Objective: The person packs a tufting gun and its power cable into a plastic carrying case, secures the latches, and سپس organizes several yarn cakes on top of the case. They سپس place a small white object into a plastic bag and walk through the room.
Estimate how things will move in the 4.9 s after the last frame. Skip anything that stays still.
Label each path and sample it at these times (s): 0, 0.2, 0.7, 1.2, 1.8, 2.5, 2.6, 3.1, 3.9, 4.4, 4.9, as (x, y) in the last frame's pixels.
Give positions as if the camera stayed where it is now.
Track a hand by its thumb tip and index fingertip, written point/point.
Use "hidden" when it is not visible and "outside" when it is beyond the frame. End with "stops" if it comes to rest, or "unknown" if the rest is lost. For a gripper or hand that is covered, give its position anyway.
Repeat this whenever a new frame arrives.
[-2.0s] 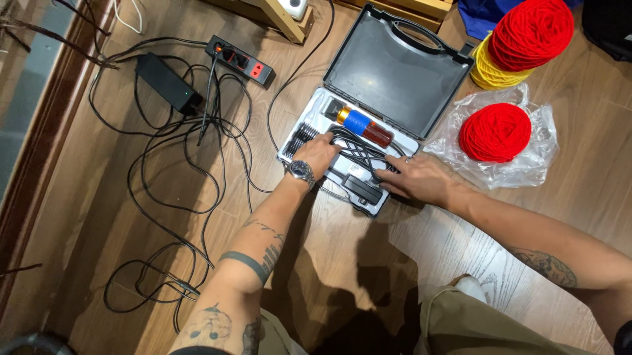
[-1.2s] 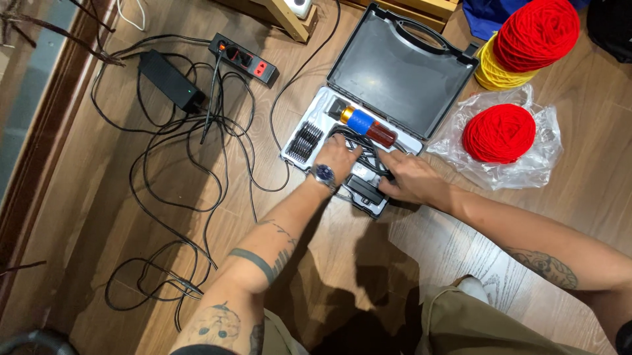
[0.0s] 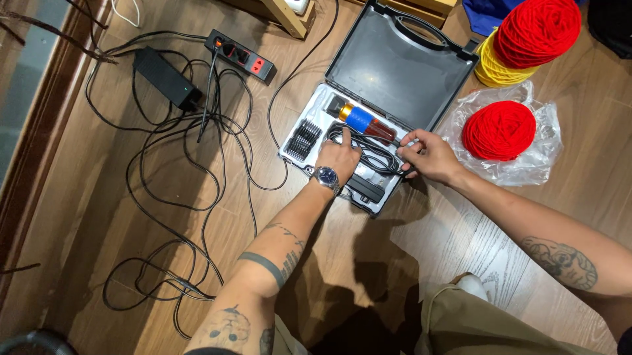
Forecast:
dark grey plastic carrying case: (374, 111) (374, 111) (374, 111) (374, 111) (374, 111) (375, 103) (375, 98) (379, 110) (350, 131) (353, 114) (355, 112)
left hand: (350, 153)/(354, 150) (352, 150)/(351, 149) (348, 151)/(357, 143) (376, 167)/(378, 137) (384, 163)/(376, 134) (383, 166)/(373, 134) (381, 165)/(371, 133) (377, 170)/(376, 134) (310, 144)/(304, 145) (316, 137)/(314, 148) (288, 123)/(294, 134)
right hand: (400, 151)/(400, 144) (398, 179)/(393, 153) (395, 182)/(397, 150) (395, 174)/(400, 148) (444, 105)/(455, 91) (443, 95)/(456, 88) (447, 94)/(463, 81) (442, 142)/(456, 123) (370, 195)/(371, 168) (373, 182)/(367, 138) (371, 178)/(366, 133)

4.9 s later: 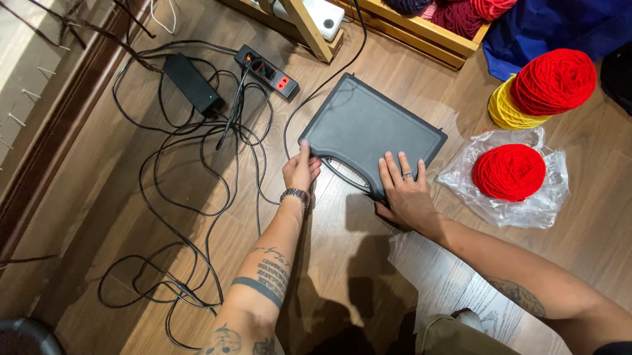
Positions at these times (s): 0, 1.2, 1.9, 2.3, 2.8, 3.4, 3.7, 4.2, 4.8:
dark grey plastic carrying case: (373, 138) (407, 80) (431, 60) stops
red yarn cake: (509, 172) (509, 172) (497, 161) (446, 62) outside outside outside outside (383, 27)
red yarn cake: (554, 82) (554, 82) (554, 82) (554, 82) (554, 82) (483, 19) (481, 12) stops
small yellow yarn cake: (511, 108) (511, 108) (511, 108) (511, 108) (511, 108) (511, 108) (511, 108) (541, 66) outside
left hand: (306, 142)/(309, 154) (359, 116)/(342, 111) (396, 110)/(374, 92) (379, 107)/(364, 95) (365, 104)/(353, 97) (391, 96)/(380, 90) (389, 88)/(378, 85) (424, 14)/outside (411, 39)/outside
right hand: (380, 203)/(380, 159) (418, 150)/(419, 100) (499, 158)/(521, 150) (453, 56)/(471, 60) outside (460, 51)/outside (465, 38)/outside (521, 85)/(579, 34) outside

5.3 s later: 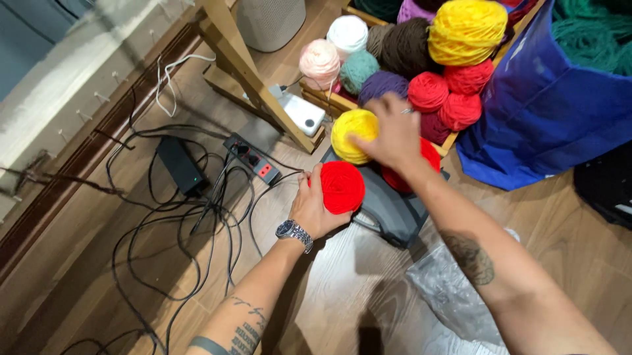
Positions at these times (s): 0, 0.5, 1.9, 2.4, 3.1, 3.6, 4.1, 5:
red yarn cake: (340, 187) (346, 187) (401, 203) (436, 174) (428, 174) (435, 151) (440, 164) (440, 164)
small yellow yarn cake: (354, 135) (356, 151) (356, 151) (356, 151) (356, 151) (356, 151) (356, 151) hidden
large yellow yarn cake: (466, 32) (468, 24) (378, 129) stops
clear plastic bag: (457, 291) (457, 291) (457, 291) (472, 292) (462, 289) (470, 291) (495, 288) hidden
left hand: (350, 214)/(321, 163) (353, 217)/(327, 161) (407, 243)/(394, 179) (459, 217)/(442, 151) (443, 244)/(442, 237) (441, 200)/(464, 174) (485, 275)/(453, 236) unknown
right hand: (352, 137)/(369, 106) (451, 63)/(478, 18) (472, 218)/(492, 192) (508, 303)/(528, 288) (495, 300)/(495, 293) (502, 299)/(501, 293) (530, 295)/(535, 289) unknown

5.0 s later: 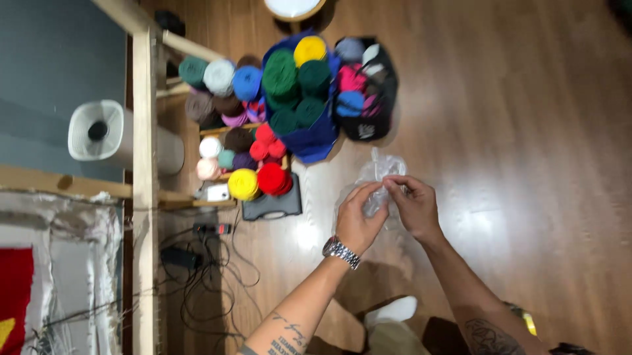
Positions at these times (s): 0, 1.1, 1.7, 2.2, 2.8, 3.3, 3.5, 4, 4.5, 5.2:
clear plastic bag: (376, 187) outside outside outside outside outside outside outside outside hidden
left hand: (385, 204)/(383, 184) outside outside outside outside outside outside outside outside unknown
right hand: (383, 183)/(383, 179) outside outside outside outside outside outside outside outside unknown

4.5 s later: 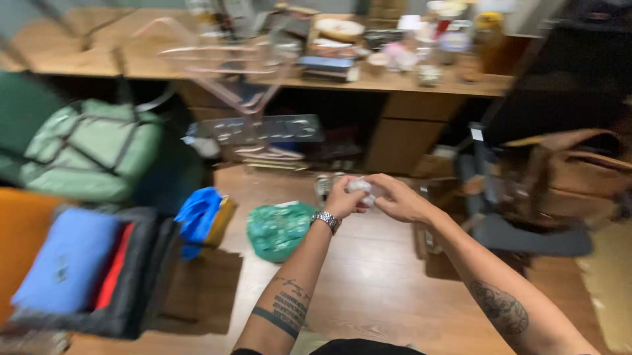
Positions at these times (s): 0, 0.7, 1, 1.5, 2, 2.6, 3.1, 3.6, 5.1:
clear plastic bag: (361, 190) (579, 138) (563, 146) (530, 180) (516, 146) hidden hidden hidden hidden
brown leather backpack: (568, 177) (568, 177) (568, 177) (525, 89) (498, 112) (502, 133) (511, 160) (511, 160) hidden
left hand: (367, 193)/(361, 180) (564, 138)/(555, 136) (522, 147)/(507, 147) (494, 148)/(482, 162) (486, 173)/(488, 175) (502, 166)/(499, 160) (532, 195)/(523, 186) outside outside
right hand: (381, 202)/(366, 183) (586, 143)/(577, 130) (554, 147)/(560, 146) (527, 183)/(530, 177) (514, 149)/(521, 144) (516, 162)/(516, 166) (613, 191)/(610, 193) outside unknown

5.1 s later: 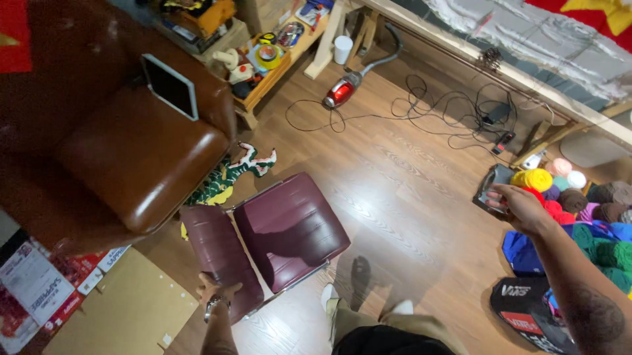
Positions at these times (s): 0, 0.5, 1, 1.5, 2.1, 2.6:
maroon leather chair: (269, 242) (328, 201) (397, 185) (469, 160) hidden hidden
left hand: (240, 287)/(205, 275) (301, 233)/(277, 219) (372, 213)/(349, 196) (505, 127)/(489, 111) (611, 103)/(605, 98) outside
right hand: (500, 186)/(492, 187) (532, 140)/(524, 143) (614, 135)/(608, 138) outside outside outside

